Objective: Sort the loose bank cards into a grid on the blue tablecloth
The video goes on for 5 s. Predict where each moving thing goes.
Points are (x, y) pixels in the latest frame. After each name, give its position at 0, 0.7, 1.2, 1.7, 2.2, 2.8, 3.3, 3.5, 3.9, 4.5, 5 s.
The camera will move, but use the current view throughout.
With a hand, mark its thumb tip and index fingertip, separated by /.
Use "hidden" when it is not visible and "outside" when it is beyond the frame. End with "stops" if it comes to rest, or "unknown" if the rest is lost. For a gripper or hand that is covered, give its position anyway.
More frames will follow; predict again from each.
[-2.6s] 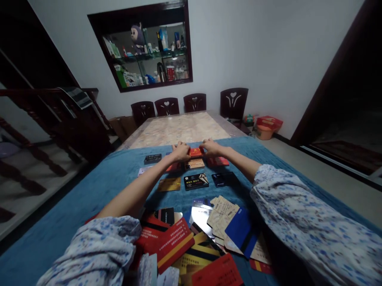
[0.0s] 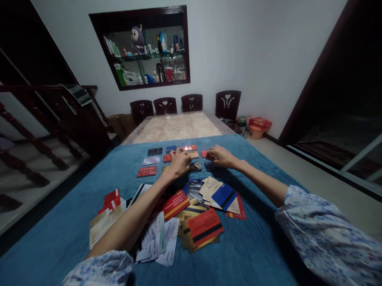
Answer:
blue card with black stripe: (224, 196) (224, 196) (224, 196) (226, 197) (227, 194) (224, 189) (224, 188) (223, 188) (222, 187) (221, 189) (219, 193)
left hand: (188, 164)/(191, 164) (205, 186)/(209, 187) (225, 208)/(222, 200) (225, 209)/(221, 201) (219, 198)/(220, 199) (208, 193)/(219, 183) (209, 198)/(217, 183) (208, 198)/(216, 182) (208, 196)/(214, 179) (207, 198)/(213, 183) (204, 200)/(211, 189)
right hand: (211, 159)/(207, 160) (225, 183)/(220, 183) (230, 194)/(220, 190) (234, 201)/(222, 191) (236, 189)/(228, 189) (236, 188)/(228, 183) (235, 193)/(224, 181) (235, 193)/(224, 181) (232, 193)/(224, 178) (231, 197)/(224, 180) (230, 200)/(221, 184)

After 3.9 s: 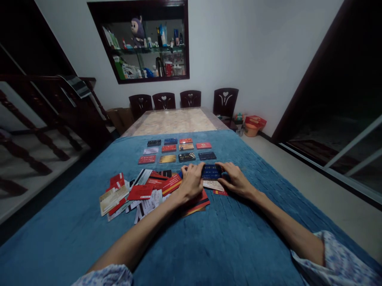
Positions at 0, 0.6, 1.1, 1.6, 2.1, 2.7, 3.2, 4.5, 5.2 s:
blue card with black stripe: (211, 172) (210, 173) (209, 176) (207, 176) (197, 173) (185, 166) (177, 160) (169, 144) (169, 140)
left hand: (199, 179)/(205, 166) (199, 181)/(204, 169) (196, 182)/(202, 173) (194, 182)/(200, 176) (186, 180)/(191, 173) (175, 173)/(180, 166) (167, 166)/(172, 161) (163, 150)/(167, 146) (165, 145)/(167, 143)
right hand: (219, 177)/(214, 164) (218, 179)/(213, 166) (217, 182)/(210, 170) (215, 182)/(208, 171) (206, 180)/(201, 169) (194, 173)/(190, 163) (187, 166)/(182, 158) (177, 149)/(175, 145) (177, 144)/(175, 140)

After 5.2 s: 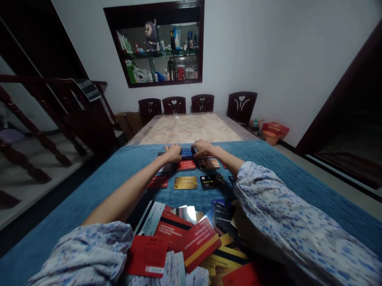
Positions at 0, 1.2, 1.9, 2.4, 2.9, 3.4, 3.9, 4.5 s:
left hand: (179, 158)/(182, 155) (178, 158)/(181, 157) (175, 159)/(179, 153) (177, 165)/(183, 160) (178, 179)/(184, 179) (180, 208)/(185, 213) (192, 246)/(194, 234) (195, 257)/(196, 238)
right hand: (195, 157)/(192, 151) (195, 158)/(189, 153) (196, 156)/(189, 145) (203, 156)/(199, 158) (210, 176)/(206, 179) (214, 209)/(209, 209) (215, 248)/(199, 227) (213, 248)/(205, 234)

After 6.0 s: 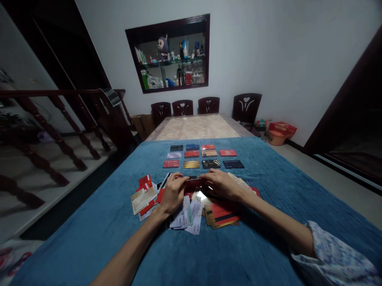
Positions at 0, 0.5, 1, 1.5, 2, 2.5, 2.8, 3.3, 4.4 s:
red card with gold stripe: (195, 184) (195, 182) (194, 180) (195, 182) (196, 181) (195, 178) (195, 174) (192, 164) (190, 153)
left hand: (184, 184)/(190, 178) (182, 185)/(190, 177) (183, 185)/(190, 173) (184, 190)/(189, 173) (187, 188)/(192, 177) (187, 185)/(191, 178) (186, 181)/(190, 174) (184, 171)/(187, 165) (183, 158)/(186, 155)
right hand: (205, 185)/(199, 180) (203, 186)/(197, 177) (205, 184)/(197, 172) (205, 187)/(198, 173) (206, 187)/(199, 173) (205, 185)/(200, 174) (205, 181)/(201, 172) (201, 169)/(201, 166) (200, 157)/(198, 155)

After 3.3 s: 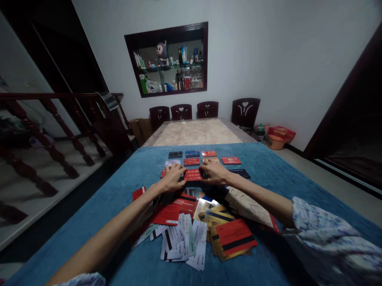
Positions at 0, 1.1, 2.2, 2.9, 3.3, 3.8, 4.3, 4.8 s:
red card with gold stripe: (193, 175) (191, 161) stops
left hand: (184, 182)/(187, 174) (183, 166)/(186, 163) (184, 167)/(186, 165) (182, 168)/(184, 162) (179, 172)/(182, 167) (169, 184)/(176, 179) (162, 204)/(165, 202) (164, 221)/(166, 212)
right hand: (203, 180)/(203, 175) (201, 165)/(199, 163) (200, 165)/(197, 162) (200, 165)/(196, 156) (202, 160)/(200, 162) (196, 173)/(195, 176) (180, 203)/(180, 196) (169, 232)/(175, 211)

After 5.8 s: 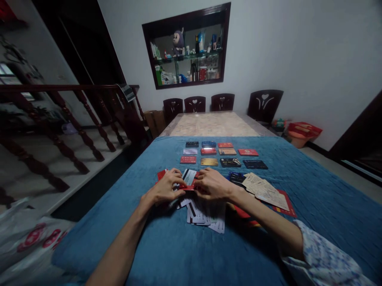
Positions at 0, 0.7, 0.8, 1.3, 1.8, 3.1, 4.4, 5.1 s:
red card with round logo: (187, 187) (190, 181) (189, 180) (191, 177) (190, 177) (191, 178) (209, 175) (228, 170)
left hand: (184, 192)/(187, 191) (179, 183)/(190, 177) (180, 182)/(189, 174) (183, 181)/(188, 173) (182, 180)/(188, 172) (184, 185)/(188, 172) (199, 181)/(205, 173) (219, 176)/(222, 169)
right hand: (197, 192)/(198, 191) (202, 181)/(196, 177) (202, 181)/(195, 174) (201, 178)/(196, 171) (200, 179)/(196, 172) (201, 184)/(197, 173) (219, 182)/(215, 172) (238, 175)/(236, 170)

